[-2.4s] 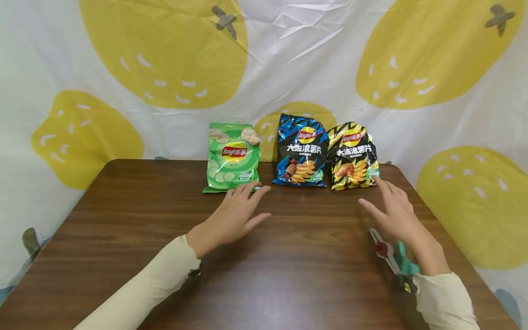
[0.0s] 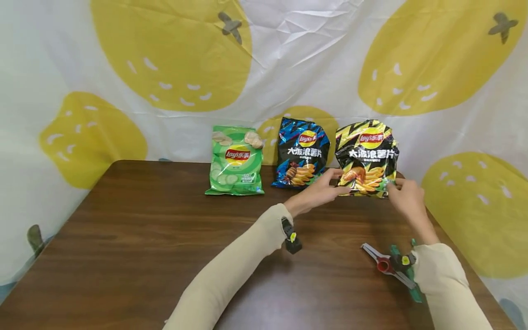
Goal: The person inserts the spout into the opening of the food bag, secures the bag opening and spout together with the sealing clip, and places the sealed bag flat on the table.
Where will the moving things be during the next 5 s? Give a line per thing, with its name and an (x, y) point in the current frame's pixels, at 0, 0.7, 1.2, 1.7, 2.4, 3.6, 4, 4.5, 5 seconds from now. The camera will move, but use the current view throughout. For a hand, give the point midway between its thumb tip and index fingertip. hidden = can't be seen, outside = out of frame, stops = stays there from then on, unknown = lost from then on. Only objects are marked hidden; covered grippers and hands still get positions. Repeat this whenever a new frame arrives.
yellow and black chip bag: (367, 159) (309, 176) (273, 202) (271, 232) stops
gray sealing clip: (388, 266) (388, 266) (388, 266) (388, 266) (376, 255) (326, 247) (281, 256) (262, 251) (255, 256)
red spout: (384, 265) (384, 265) (384, 265) (384, 265) hidden (334, 248) hidden hidden hidden
left hand: (345, 179) (293, 204) (261, 230) (256, 254) (255, 254) (255, 236) (269, 248) (257, 253) (254, 260)
right hand: (384, 183) (337, 198) (304, 224) (293, 252) (370, 245) (317, 244) (279, 252) (263, 253) (259, 258)

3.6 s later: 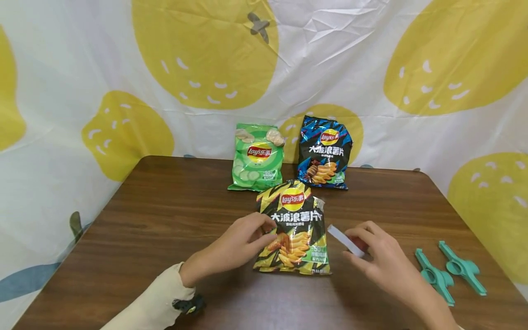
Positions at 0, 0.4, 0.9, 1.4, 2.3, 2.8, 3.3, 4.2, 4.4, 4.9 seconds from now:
gray sealing clip: (350, 244) (305, 250) (286, 243) (279, 248) (287, 245) (286, 254) (293, 257) (293, 290) stops
red spout: (360, 244) hidden hidden hidden (300, 238) (299, 242) (303, 235) (331, 201) (327, 192) (324, 190)
left hand: (279, 229) (295, 241) (282, 245) (279, 252) (272, 247) (283, 241) (281, 245) (280, 258) (288, 217) (292, 180)
right hand: (341, 241) (303, 246) (288, 246) (284, 250) (291, 238) (292, 241) (297, 228) (325, 196) (326, 187) (327, 182)

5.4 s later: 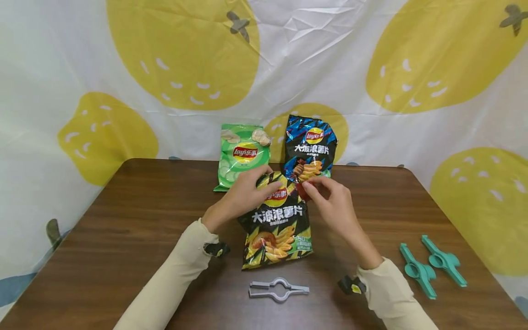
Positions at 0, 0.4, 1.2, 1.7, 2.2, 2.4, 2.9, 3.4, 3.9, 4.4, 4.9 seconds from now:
gray sealing clip: (279, 290) (279, 290) (279, 290) (279, 290) (279, 290) (279, 290) (279, 290) (279, 290) (270, 279) (271, 275) (301, 202)
red spout: (304, 190) (300, 188) (301, 187) (301, 186) (304, 184) (301, 189) (293, 193) (288, 191) (285, 190) (284, 188) (282, 186)
left hand: (282, 181) (285, 188) (279, 174) (278, 174) (299, 184) (297, 190) (296, 195) (290, 192) (287, 190) stops
right hand: (305, 183) (298, 186) (294, 188) (296, 184) (302, 179) (297, 180) (296, 181) (282, 266) (285, 283) (284, 277) (311, 216)

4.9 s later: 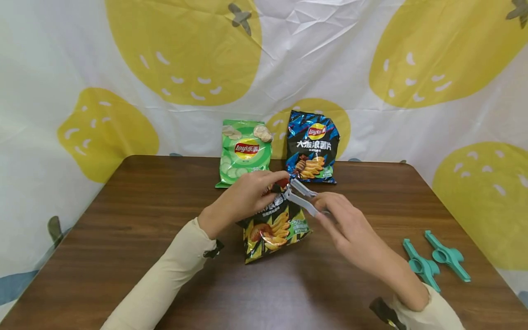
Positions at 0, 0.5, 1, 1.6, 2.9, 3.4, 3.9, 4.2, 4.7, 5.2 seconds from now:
yellow and black chip bag: (274, 221) (277, 225) (279, 227) (277, 231) (279, 229) (280, 228) (283, 233) (282, 232) (280, 233) (286, 241)
gray sealing clip: (304, 198) (300, 202) (300, 209) (298, 210) (296, 197) (299, 200) (302, 202) (302, 202) stops
red spout: (284, 182) (291, 190) (297, 196) (298, 199) (306, 197) (308, 198) (315, 207) stops
left hand: (286, 184) (293, 191) (299, 197) (300, 198) (293, 187) (292, 188) (300, 196) (300, 197) (297, 201) (294, 192)
right hand: (314, 212) (310, 212) (300, 201) (299, 195) (302, 192) (302, 198) (301, 202) stops

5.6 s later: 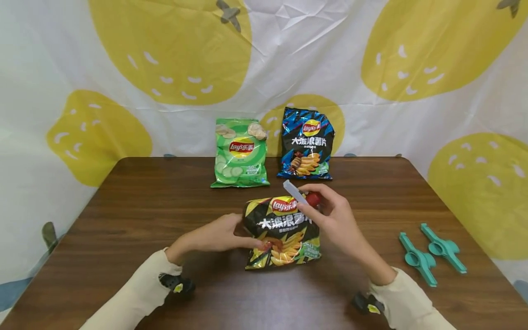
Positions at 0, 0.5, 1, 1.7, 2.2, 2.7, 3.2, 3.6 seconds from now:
yellow and black chip bag: (283, 230) (280, 232) (280, 235) (318, 199) (350, 187) (354, 197) (361, 196) (361, 196)
gray sealing clip: (301, 199) (303, 202) (305, 205) (343, 172) (369, 164) (372, 175) stops
red spout: (313, 199) (310, 199) (311, 202) (349, 167) (375, 161) (377, 172) stops
left hand: (267, 224) (268, 233) (269, 236) (293, 206) (326, 188) (326, 195) (288, 163) (285, 160)
right hand: (299, 196) (317, 211) (304, 240) (342, 211) (373, 195) (380, 192) (327, 160) (321, 158)

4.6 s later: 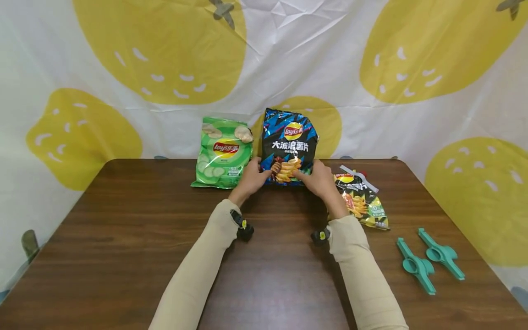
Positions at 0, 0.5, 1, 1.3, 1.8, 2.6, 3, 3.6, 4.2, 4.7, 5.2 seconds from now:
blue and black chip bag: (289, 148) (290, 141) (281, 154) (278, 178) (278, 212) stops
teal sealing clip with spout: (417, 266) (417, 266) (417, 266) (417, 266) (417, 266) (416, 266) (411, 264) (388, 244) (300, 243) (285, 230) (282, 218)
left hand: (270, 163) (270, 160) (263, 171) (259, 195) (261, 223) (262, 225) (260, 228) (248, 203) (285, 231) (269, 229) (263, 226)
right hand: (302, 168) (305, 165) (299, 175) (301, 200) (306, 230) (394, 253) (391, 250) (367, 235) (292, 234) (277, 227) (285, 213)

